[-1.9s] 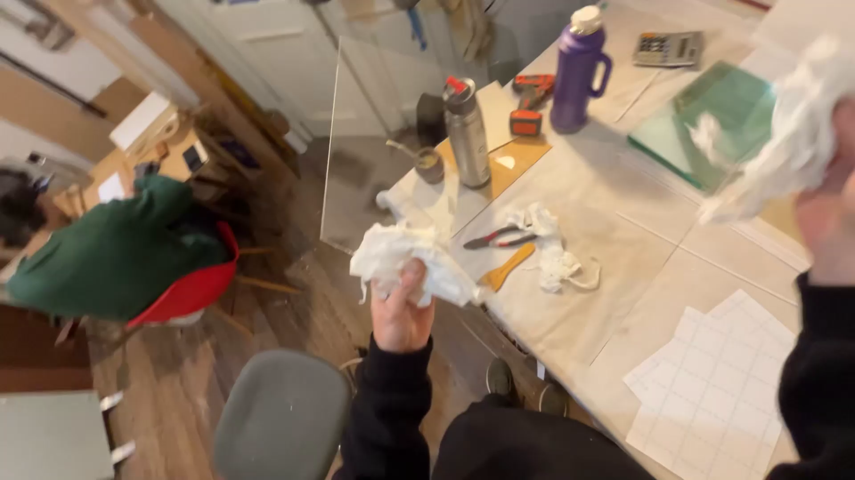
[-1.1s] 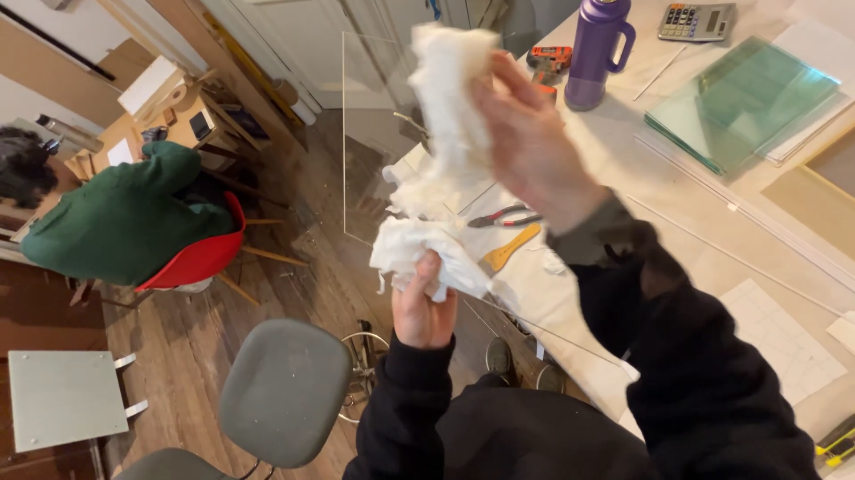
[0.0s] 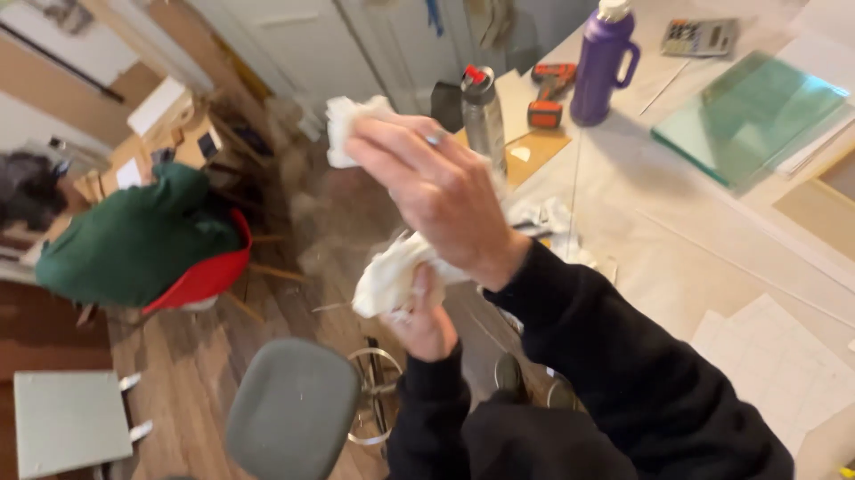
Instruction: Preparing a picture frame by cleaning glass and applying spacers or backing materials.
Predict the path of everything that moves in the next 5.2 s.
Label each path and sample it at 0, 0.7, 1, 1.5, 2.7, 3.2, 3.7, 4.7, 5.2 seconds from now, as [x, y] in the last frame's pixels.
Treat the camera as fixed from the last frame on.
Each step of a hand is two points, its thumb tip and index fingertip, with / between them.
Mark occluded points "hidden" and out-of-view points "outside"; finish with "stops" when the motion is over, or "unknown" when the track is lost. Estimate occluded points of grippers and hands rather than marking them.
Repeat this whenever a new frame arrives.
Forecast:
clear glass pane: [394, 207] [363, 171] [365, 160] [375, 178] [389, 210] [415, 231] [421, 226] [408, 232] [418, 230]
white cleaning cloth: [394, 273] [386, 244] [380, 228] [391, 230] [409, 255] [439, 262] [436, 266] [428, 271] [427, 290]
frayed white rag: [354, 129] [541, 124] [569, 350] [477, 310] [499, 152] [353, 413] [371, 163] [352, 211] [360, 289]
left hand: [423, 272]/[401, 255] [398, 252]/[378, 236] [395, 240]/[380, 229] [405, 240]/[386, 220] [436, 256]/[418, 242] [431, 263]/[413, 257] [468, 273]/[459, 256] [460, 276]/[454, 268] [447, 299]/[429, 277]
right hand: [404, 159]/[376, 131] [587, 165]/[560, 165] [628, 368]/[583, 351] [529, 328]/[509, 319] [501, 173]/[503, 165] [395, 433]/[360, 429] [419, 205]/[394, 190] [397, 260]/[366, 248] [415, 279]/[388, 276]

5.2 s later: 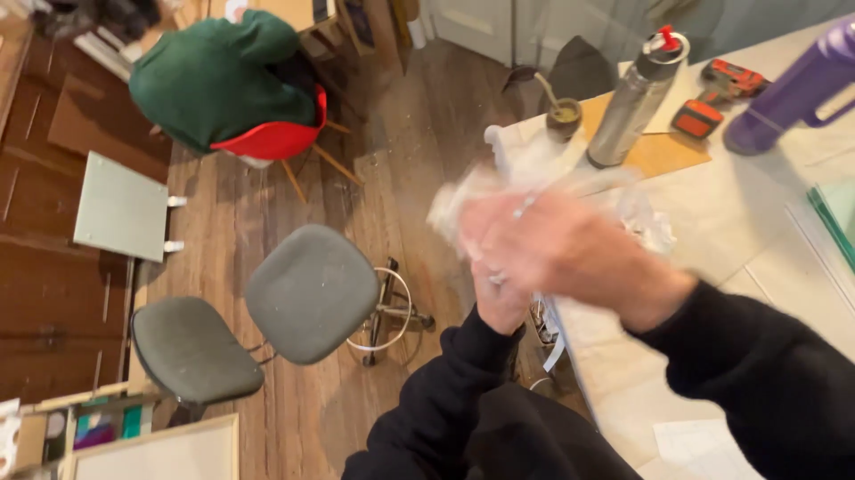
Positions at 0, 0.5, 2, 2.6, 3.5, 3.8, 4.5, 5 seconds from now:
clear glass pane: [534, 167] [526, 178] [541, 139] [536, 119] [482, 242] [510, 221] [539, 252] [535, 253]
white cleaning cloth: [514, 233] [504, 250] [491, 200] [511, 178] [438, 262] [462, 235] [517, 243] [512, 244]
frayed white rag: [461, 203] hidden outside [555, 349] [758, 251] [711, 214] [726, 261] [726, 261]
left hand: [533, 250]/[524, 221] [520, 277]/[515, 239] [495, 208]/[495, 182] [507, 201]/[501, 169] [438, 265]/[434, 242] [464, 246]/[465, 224] [516, 258]/[524, 239] [505, 252]/[510, 238]

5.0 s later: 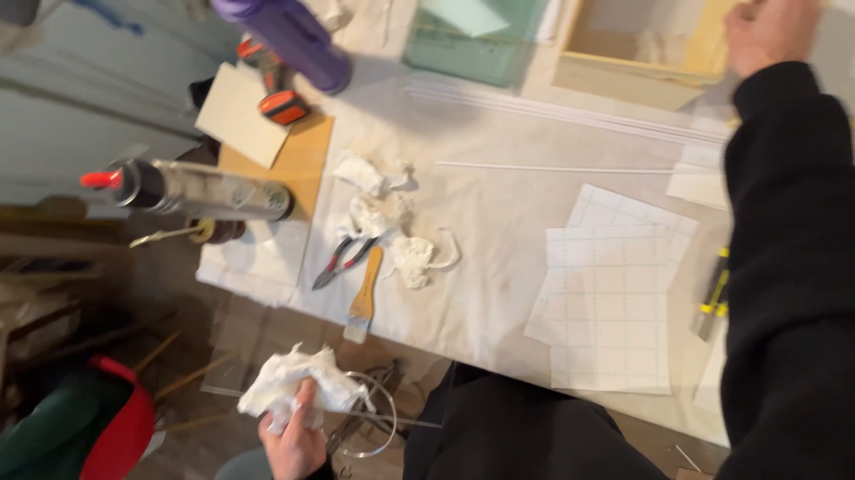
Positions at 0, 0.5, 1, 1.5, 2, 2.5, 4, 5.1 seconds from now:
clear glass pane: [321, 349] [356, 325] [331, 361] [302, 387] [309, 382] [405, 331] [433, 298] [464, 306]
white cleaning cloth: [301, 381] [304, 331] [271, 374] [257, 414] [256, 406] [357, 305] [408, 247] [442, 240]
light wooden picture frame: [815, 47] [679, 147] [499, 279] [520, 271] [500, 281] [538, 296] [528, 307] [526, 312]
left hand: [305, 396]/[295, 379] [311, 342]/[313, 333] [284, 383]/[288, 372] [266, 427]/[269, 411] [263, 417]/[267, 401] [368, 322]/[371, 316] [425, 268]/[422, 256] [456, 252]/[446, 260]

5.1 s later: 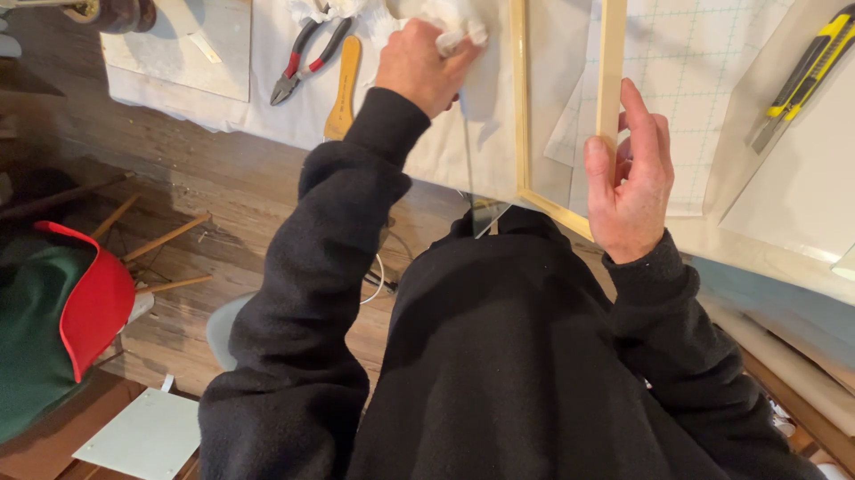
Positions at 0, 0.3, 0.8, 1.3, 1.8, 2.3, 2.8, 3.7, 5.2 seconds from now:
clear glass pane: [478, 120] [515, 115] [573, 92] [613, 85] [614, 86] [606, 75] [622, 74] [592, 98] [573, 99]
white cleaning cloth: [457, 27] [512, 31] [506, 75] [381, 165] [467, 190] [512, 168] [546, 215] [563, 230] outside
light wooden picture frame: [568, 100] [565, 100] [578, 92] [613, 85] [614, 86] [606, 75] [622, 74] [592, 98] [573, 99]
left hand: [476, 41]/[459, 60] [523, 30]/[485, 52] [505, 90]/[491, 105] [373, 164]/[378, 155] [482, 172]/[484, 152] [537, 146]/[512, 120] [566, 178]/[550, 163] [575, 187]/[572, 193] outside
right hand: [595, 141]/[629, 90] [594, 143]/[621, 93] [609, 147]/[634, 91] [697, 125]/[704, 88] [702, 116]/[697, 94] [686, 113]/[689, 98] [713, 50]/[711, 38] [644, 34]/[638, 29] outside

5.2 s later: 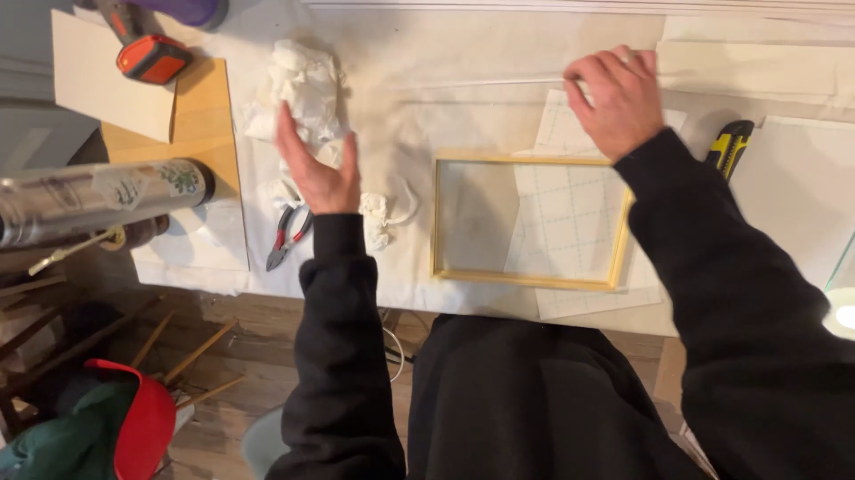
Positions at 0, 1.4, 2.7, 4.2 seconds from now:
thin white spacer strip: [534, 81] [601, 262] [560, 265] [577, 301]
left hand: [348, 133]/[281, 105] [486, 272]/[485, 263] [450, 268]/[450, 262] [404, 382]/[391, 359]
right hand: [575, 84]/[579, 88] [688, 272]/[686, 259] [644, 284]/[644, 273] [590, 304]/[575, 307]

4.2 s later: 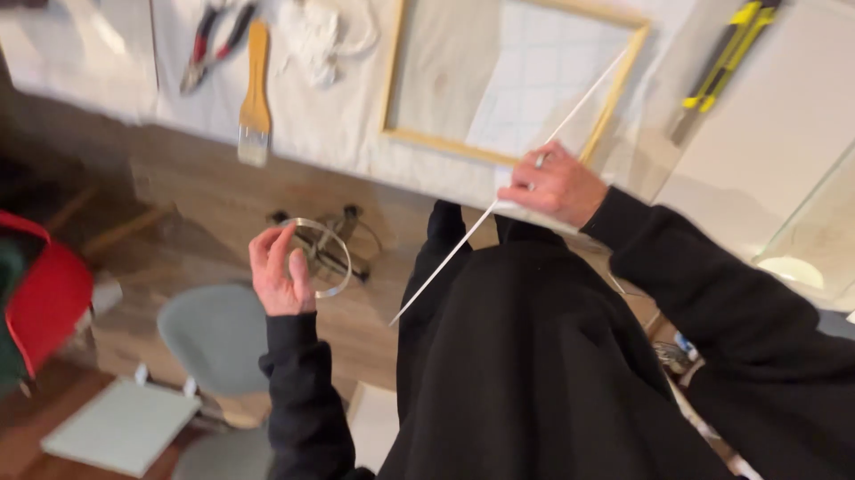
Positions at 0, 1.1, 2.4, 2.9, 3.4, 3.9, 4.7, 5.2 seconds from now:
thin white spacer strip: [508, 191] [486, 231] [541, 214] [481, 146] [457, 152] [464, 164] [471, 165] [477, 164]
left hand: [301, 249]/[292, 226] [324, 275]/[386, 237] [423, 210]/[424, 195] [372, 179]/[357, 159] [359, 147]/[350, 120] [357, 147]/[359, 136] [375, 151]/[368, 144] [443, 166]/[442, 159]
right hand: [520, 195]/[504, 196] [581, 202]/[578, 196] [641, 220]/[644, 214] [586, 177]/[585, 170] [559, 172]/[559, 164] [562, 192]/[561, 187] [560, 194]/[557, 181] [557, 190]/[554, 176]

